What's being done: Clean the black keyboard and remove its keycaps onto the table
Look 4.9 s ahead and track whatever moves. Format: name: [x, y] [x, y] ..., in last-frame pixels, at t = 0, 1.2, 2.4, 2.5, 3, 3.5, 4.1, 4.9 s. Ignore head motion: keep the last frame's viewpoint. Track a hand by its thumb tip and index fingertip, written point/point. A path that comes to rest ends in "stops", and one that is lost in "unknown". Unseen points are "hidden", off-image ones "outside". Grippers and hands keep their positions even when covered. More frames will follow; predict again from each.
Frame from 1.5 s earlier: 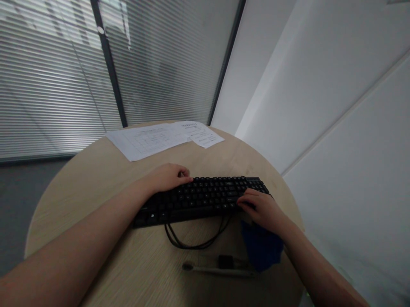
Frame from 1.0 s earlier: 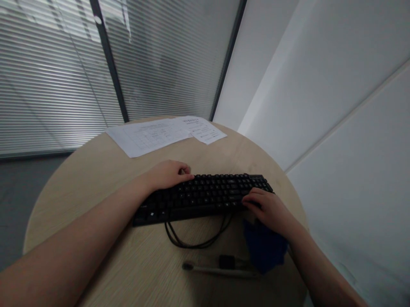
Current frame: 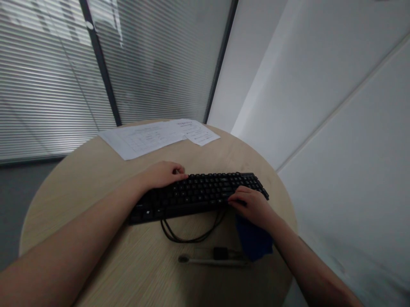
blue cleaning cloth: [254, 238] [253, 238] [252, 243] [250, 241] [251, 240] [251, 241] [240, 244] [241, 245]
left hand: [188, 176]/[181, 179] [187, 177]/[177, 181] [189, 179]/[178, 182] [189, 179]/[178, 182] [189, 179]/[179, 182] [181, 178]/[169, 183] stops
right hand: [231, 202]/[228, 203] [222, 205]/[220, 207] [217, 207]/[214, 211] [216, 207]/[214, 211] [216, 208]/[214, 210] [211, 209]/[209, 212] [175, 216]/[181, 220] [176, 215]/[181, 218]

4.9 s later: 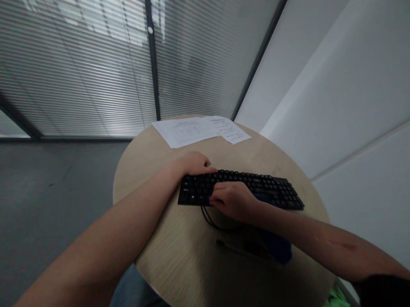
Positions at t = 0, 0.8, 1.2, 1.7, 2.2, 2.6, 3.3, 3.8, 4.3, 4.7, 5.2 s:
blue cleaning cloth: [275, 243] [270, 244] [269, 244] [268, 245] [267, 246] [264, 235] [280, 215] [279, 215] [334, 214] [295, 218] [292, 219]
left hand: [218, 171]/[203, 173] [219, 173]/[205, 173] [219, 173]/[205, 173] [219, 173]/[205, 173] [219, 172]/[204, 173] [215, 163]/[206, 170] [218, 162]/[207, 168] [220, 169]/[209, 171] stops
right hand: [213, 201]/[217, 205] [205, 202]/[207, 205] [200, 201]/[200, 203] [195, 201]/[197, 204] [187, 202]/[189, 203] [218, 196]/[215, 195] [269, 169]/[266, 170] [275, 165]/[272, 166] [380, 158]/[375, 158] [279, 167]/[277, 168] [271, 173]/[267, 176]

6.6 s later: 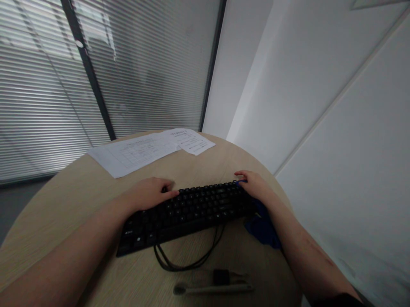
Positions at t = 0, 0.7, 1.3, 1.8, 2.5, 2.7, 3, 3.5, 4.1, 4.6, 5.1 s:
blue cleaning cloth: [263, 224] [260, 227] [258, 227] [259, 229] [244, 206] [244, 204] [244, 204] [261, 199] [257, 197] [257, 199] [244, 207]
left hand: [179, 192]/[166, 197] [179, 193]/[167, 198] [179, 193]/[166, 198] [180, 192]/[167, 198] [176, 196]/[164, 200] [176, 197]/[165, 200] [176, 197]/[165, 200] [174, 198]/[165, 198] [175, 213]/[171, 200] stops
right hand: [241, 182]/[234, 174] [231, 181]/[224, 175] [237, 181]/[229, 173] [227, 179]/[220, 172] [215, 183]/[211, 183] [217, 184]/[217, 184] [215, 185]/[215, 188] [210, 185]/[211, 190] [204, 187]/[204, 192] [207, 186]/[207, 192] [220, 183]/[220, 189]

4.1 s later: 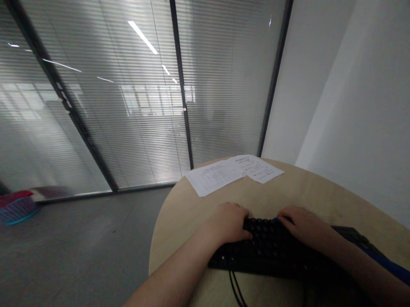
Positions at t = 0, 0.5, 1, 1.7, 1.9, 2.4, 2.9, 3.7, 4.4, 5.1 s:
blue cleaning cloth: [383, 260] [385, 264] [354, 269] [347, 263] [400, 269] [362, 273] [372, 292] [349, 291] [355, 295] [337, 275]
left hand: [252, 238]/[246, 223] [253, 239]/[246, 225] [252, 239]/[246, 224] [253, 239]/[246, 224] [253, 240]/[246, 224] [251, 239]/[246, 224] [243, 246]/[241, 225] [254, 270]/[254, 241] [253, 269]/[254, 242] [253, 266]/[254, 241]
right hand: [279, 218]/[279, 224] [284, 218]/[283, 225] [302, 218]/[302, 226] [299, 218]/[301, 227] [293, 219]/[294, 226] [288, 218]/[287, 224] [300, 218]/[295, 220] [257, 216]/[251, 218] stops

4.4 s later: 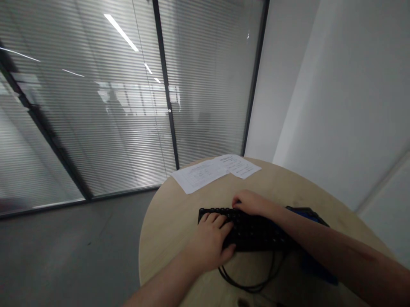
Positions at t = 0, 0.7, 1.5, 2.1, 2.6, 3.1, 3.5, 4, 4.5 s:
blue cleaning cloth: [307, 254] [297, 243] [254, 214] [259, 224] [264, 234] [262, 229] [263, 231] [264, 235] [260, 225]
left hand: [235, 248]/[235, 226] [234, 245]/[235, 225] [235, 243]/[233, 229] [210, 219]/[201, 215] [209, 222]/[204, 215] stops
right hand: [236, 206]/[233, 209] [238, 205]/[235, 207] [234, 173]/[230, 173] [234, 206]/[230, 205] [216, 207]/[211, 206] [231, 208]/[225, 208] [227, 207]/[221, 204] [210, 209]/[206, 206] [230, 206]/[225, 204]

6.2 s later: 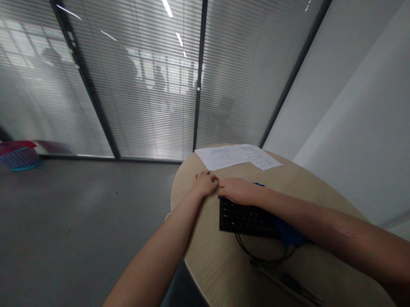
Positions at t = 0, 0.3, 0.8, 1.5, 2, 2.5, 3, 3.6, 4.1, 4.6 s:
blue cleaning cloth: [287, 231] [289, 232] [287, 231] [258, 189] [261, 194] [268, 207] [269, 199] [269, 196] [283, 196] [293, 201]
left hand: [218, 183]/[218, 181] [220, 185]/[219, 182] [219, 191]/[220, 185] [215, 191]/[218, 184] [221, 189]/[220, 183] [231, 189]/[234, 191] [237, 190]/[235, 192] [237, 187]/[234, 190] [255, 190]/[248, 192] [256, 192]/[251, 193]
right hand: [223, 195]/[222, 199] [225, 190]/[222, 193] [224, 193]/[220, 194] [223, 201]/[220, 202] [231, 219]/[232, 224] [229, 225]/[228, 227] [263, 228]/[264, 229] [274, 225]/[274, 226] [272, 225]/[272, 227] [295, 231]/[293, 232]

